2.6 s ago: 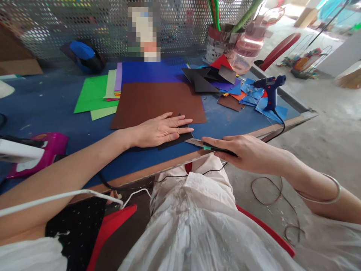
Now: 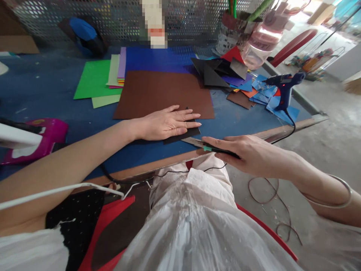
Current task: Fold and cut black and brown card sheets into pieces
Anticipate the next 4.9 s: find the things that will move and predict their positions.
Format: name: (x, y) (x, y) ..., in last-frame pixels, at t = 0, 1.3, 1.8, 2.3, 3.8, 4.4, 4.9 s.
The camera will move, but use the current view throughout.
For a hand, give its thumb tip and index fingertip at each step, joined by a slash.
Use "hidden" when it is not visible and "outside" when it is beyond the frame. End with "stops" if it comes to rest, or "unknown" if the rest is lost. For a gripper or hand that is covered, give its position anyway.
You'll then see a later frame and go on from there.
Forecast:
green and black utility knife: (210, 148) (206, 151) (204, 149) (204, 151) (201, 154) (200, 158) (223, 141)
right hand: (217, 154)/(201, 139) (214, 156)/(198, 141) (213, 156)/(196, 141) (212, 157)/(195, 142) (210, 161)/(195, 145) (211, 165)/(194, 148) (230, 153)/(218, 130)

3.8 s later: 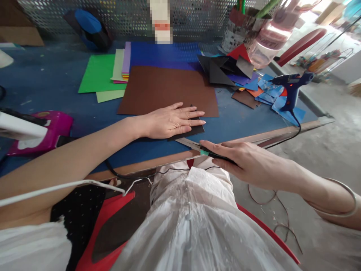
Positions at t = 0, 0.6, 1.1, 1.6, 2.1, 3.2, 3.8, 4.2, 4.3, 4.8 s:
green and black utility knife: (205, 151) (204, 155) (228, 139) (226, 132) (219, 148) (209, 156) (205, 153) (205, 153) (205, 153) (210, 167)
right hand: (214, 159)/(199, 143) (215, 162)/(198, 146) (234, 151)/(223, 129) (232, 141)/(223, 120) (225, 156)/(212, 137) (217, 161)/(199, 146) (212, 159)/(196, 143) (213, 158)/(196, 144) (214, 159)/(196, 145) (223, 170)/(202, 154)

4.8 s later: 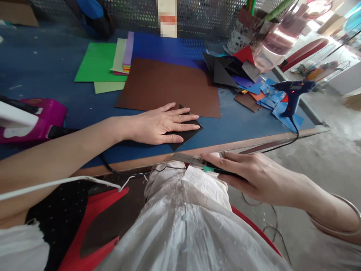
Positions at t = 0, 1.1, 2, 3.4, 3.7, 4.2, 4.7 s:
green and black utility knife: (210, 168) (233, 111) stops
folded black card triangle: (184, 129) (180, 128) (184, 132) (166, 82) (167, 79) (172, 88) (175, 84)
rectangular black card offcut: hidden hidden (260, 68) (254, 72) stops
left hand: (183, 140)/(199, 129) (177, 112)/(178, 99) (188, 139)/(188, 117) (162, 73)/(151, 81) (161, 61)/(158, 87) (169, 96)/(172, 87) (168, 93)/(172, 84)
right hand: (222, 172)/(202, 155) (193, 124)/(194, 114) (274, 73)/(279, 77) (179, 96)/(183, 101) (181, 90)/(184, 93) (181, 65)/(179, 80) (185, 58)/(187, 61)

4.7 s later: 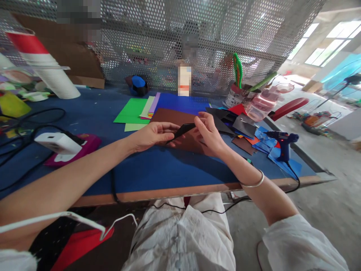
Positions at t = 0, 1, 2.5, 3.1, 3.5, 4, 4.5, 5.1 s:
green and black utility knife: (231, 153) (231, 153) (231, 153) (216, 150) (234, 137) (242, 146) stops
folded black card triangle: (184, 129) (183, 129) (218, 115) stops
large brown card sheet: (178, 126) (178, 126) (178, 126) (178, 126) (178, 126) (178, 126) (180, 130) (184, 122)
left hand: (178, 139)/(182, 130) (177, 133)/(177, 130) (174, 124)/(174, 126) (159, 129)/(153, 115) (162, 135)/(158, 118) (162, 132)/(158, 117) (154, 108)/(147, 103) (153, 104)/(150, 102)
right hand: (193, 117)/(195, 116) (190, 127)/(188, 126) (204, 118)/(203, 117) (216, 156)/(213, 144) (230, 144)/(232, 131) (210, 142)/(207, 134) (201, 146)/(202, 134) (210, 140)/(206, 142)

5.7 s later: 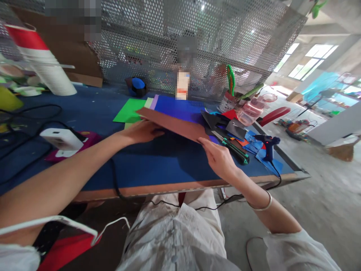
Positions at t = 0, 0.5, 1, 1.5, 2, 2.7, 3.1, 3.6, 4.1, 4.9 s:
green and black utility knife: (232, 148) (232, 148) (232, 148) (232, 148) (232, 142) (236, 139) (240, 136) (237, 133) (227, 132) (225, 128)
rectangular black card offcut: (236, 129) (236, 129) (236, 129) (236, 129) (236, 129) (236, 128) (242, 126) stops
large brown card sheet: (175, 125) (170, 144) (169, 155) (171, 154) stops
right hand: (206, 148)/(196, 141) (210, 168)/(197, 160) (201, 175)/(195, 169) (208, 174)/(200, 167) (232, 149)/(231, 140) (241, 143)/(237, 139) (245, 141)/(242, 137) (240, 139)/(237, 135) (231, 138)/(228, 133) (229, 135)/(226, 129)

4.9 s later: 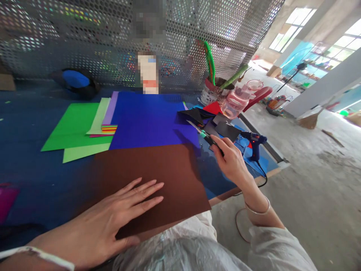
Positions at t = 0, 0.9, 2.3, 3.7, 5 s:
green and black utility knife: (208, 139) (223, 131) (218, 129) (224, 139) (224, 139)
large brown card sheet: (143, 187) (143, 187) (143, 187) (146, 184) (152, 170)
left hand: (141, 238)/(164, 199) (141, 239)/(163, 199) (138, 240)/(165, 199) (143, 237)/(166, 201) (90, 208)/(140, 188)
right hand: (214, 146)/(209, 136) (226, 141)/(226, 132) (223, 141)/(221, 130) (206, 163)/(200, 147) (219, 180)/(192, 171)

